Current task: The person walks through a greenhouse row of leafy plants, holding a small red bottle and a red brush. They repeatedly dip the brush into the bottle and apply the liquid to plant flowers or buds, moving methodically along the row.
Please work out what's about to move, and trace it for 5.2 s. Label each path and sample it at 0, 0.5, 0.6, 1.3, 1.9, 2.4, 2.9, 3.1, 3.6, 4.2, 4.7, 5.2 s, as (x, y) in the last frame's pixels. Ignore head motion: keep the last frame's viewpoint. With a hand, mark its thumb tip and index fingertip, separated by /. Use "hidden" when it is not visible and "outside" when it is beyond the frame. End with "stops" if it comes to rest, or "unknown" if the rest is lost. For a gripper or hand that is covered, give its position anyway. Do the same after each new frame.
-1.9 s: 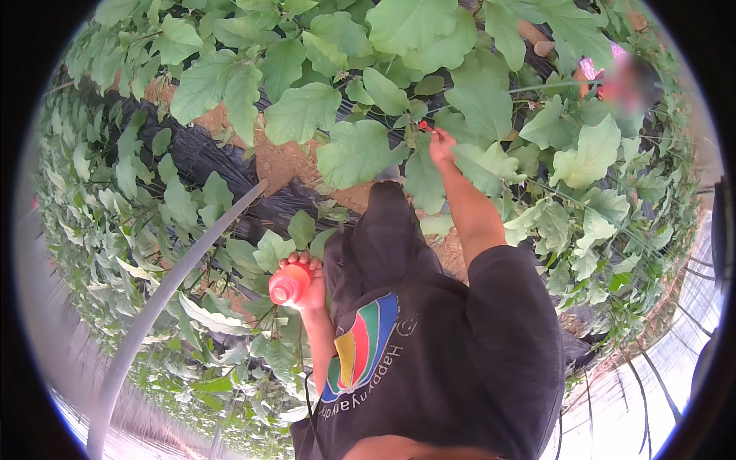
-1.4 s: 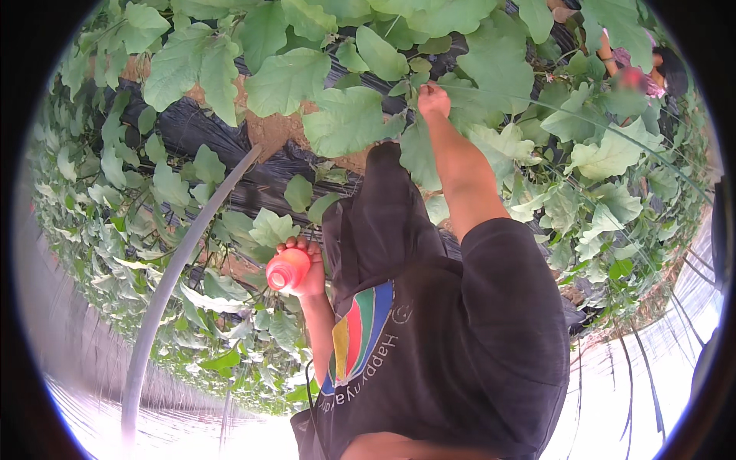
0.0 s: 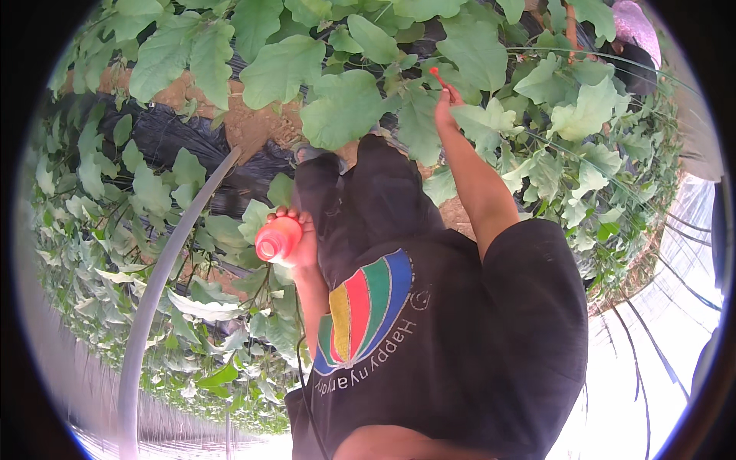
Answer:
small red bottle: (277, 239) (236, 228) (231, 227) (187, 233) (144, 187) (145, 189) (147, 176) (147, 175) (142, 170) (121, 132) (92, 137) (84, 132)
thin red brush: (444, 84) (437, 105) (435, 115) (264, 81) outside outside outside outside outside outside (211, 5) outside
left hand: (264, 231)/(270, 220) (219, 221)/(229, 209) (213, 220)/(222, 211) (172, 231)/(176, 218) (132, 185)/(134, 175) (134, 191)/(135, 178) (137, 178)/(138, 166) (135, 179)/(138, 166) (131, 173)/(133, 162) (112, 132)/(114, 122) (87, 135)/(89, 126) (80, 124)/(85, 117)
right hand: (443, 88)/(444, 84) (439, 125)/(444, 117) (435, 134)/(440, 126) (284, 99)/(287, 88) outside outside outside outside outside outside (210, 15)/(221, 7) (253, 6)/(260, 2)

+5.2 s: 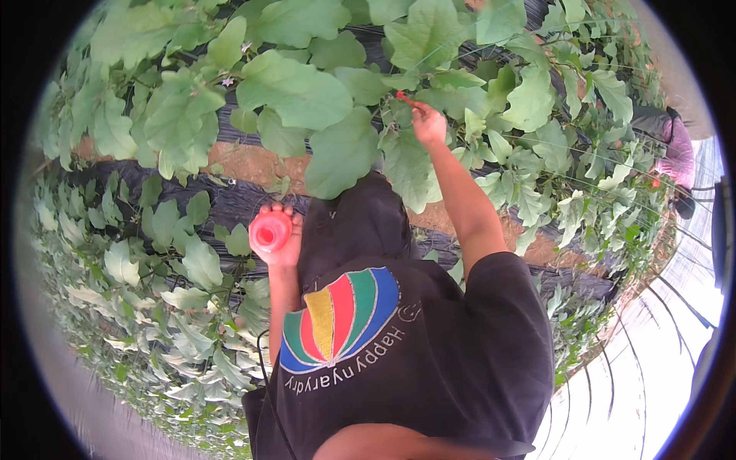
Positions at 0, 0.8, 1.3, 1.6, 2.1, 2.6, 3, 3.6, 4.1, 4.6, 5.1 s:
small red bottle: (269, 232) (312, 250) (312, 260) (302, 264) (256, 240) (207, 251) (181, 274) (144, 242) (124, 218) (119, 216) (111, 216)
thin red brush: (411, 102) (398, 99) (401, 102) (399, 102) (446, 115) (408, 110) (280, 118) (227, 89) (228, 83) (230, 84) (246, 80)
left hand: (254, 221)/(265, 215) (295, 240)/(304, 228) (291, 251)/(302, 243) (283, 256)/(293, 247) (238, 232)/(244, 228) (193, 244)/(197, 242) (169, 269)/(170, 264) (134, 239)/(137, 230) (117, 213)/(119, 207) (113, 208)/(114, 204) (105, 209)/(106, 205)
right hand: (413, 111)/(413, 106) (402, 103)/(400, 98) (402, 106)/(401, 101) (402, 107)/(402, 101) (457, 127)/(459, 123) (445, 139)/(437, 132) (309, 112)/(299, 116) (253, 97)/(250, 94) (235, 87)/(245, 84) (233, 93)/(241, 87) (242, 92)/(250, 85)

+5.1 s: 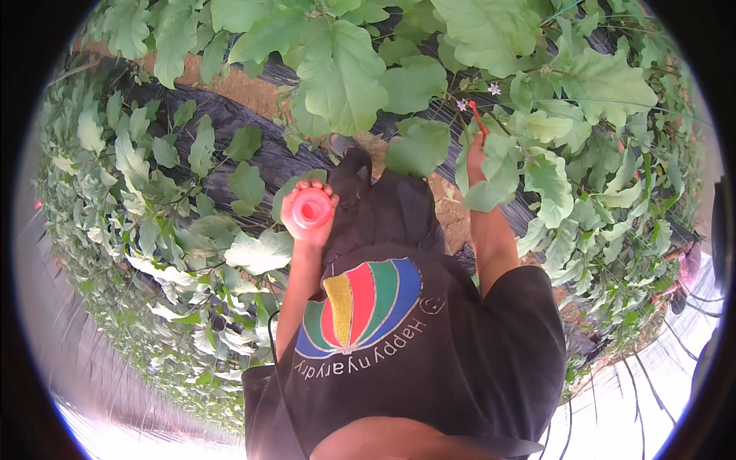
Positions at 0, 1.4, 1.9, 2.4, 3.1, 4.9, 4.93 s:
small red bottle: (311, 209) (345, 201) (340, 213) (345, 214) (342, 207) (332, 191) (331, 191)
thin red brush: (480, 121) (574, 170) (509, 94) (515, 90) (511, 88) (595, 152) (594, 155)
left hand: (292, 192)/(304, 191) (325, 184)/(339, 182) (317, 203)/(329, 199) (322, 204)/(332, 200) (318, 197)/(329, 193) (305, 183)/(315, 178) (305, 180)/(314, 176)
right hand: (474, 131)/(478, 126) (590, 181)/(588, 177) (527, 106)/(530, 103) (543, 89)/(530, 84) (532, 95)/(526, 87) (609, 189)/(604, 182) (608, 196)/(602, 190)

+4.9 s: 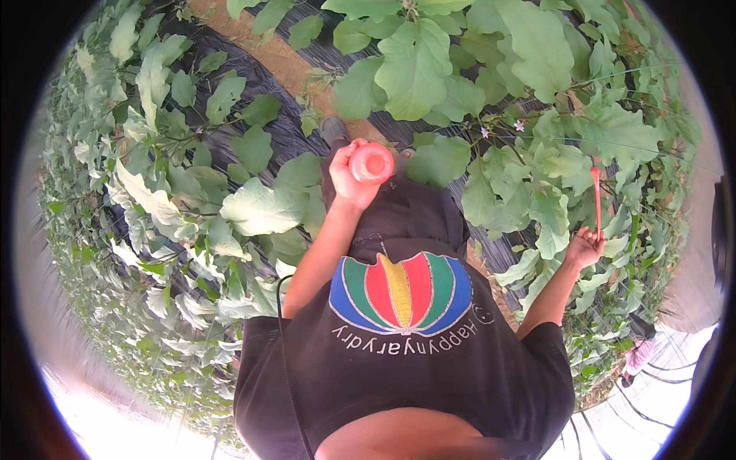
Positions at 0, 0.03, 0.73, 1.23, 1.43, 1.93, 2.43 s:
small red bottle: (371, 163) (370, 163) (287, 96) (252, 72) (264, 58) (295, 30) (310, 13)
thin red brush: (598, 201) (598, 203) (457, 59) (386, 28) (420, 27) (483, 57) (475, 44)
left hand: (347, 147)/(359, 146) (348, 145)/(359, 144) (269, 86)/(276, 83) (237, 64)/(243, 60) (248, 48)/(256, 44) (288, 14)/(305, 12) outside
right hand: (604, 235)/(601, 228) (603, 241)/(599, 234) (514, 87)/(498, 77) (430, 24)/(422, 29) (486, 35)/(463, 33) (530, 98)/(513, 84) (478, 54)/(473, 53)

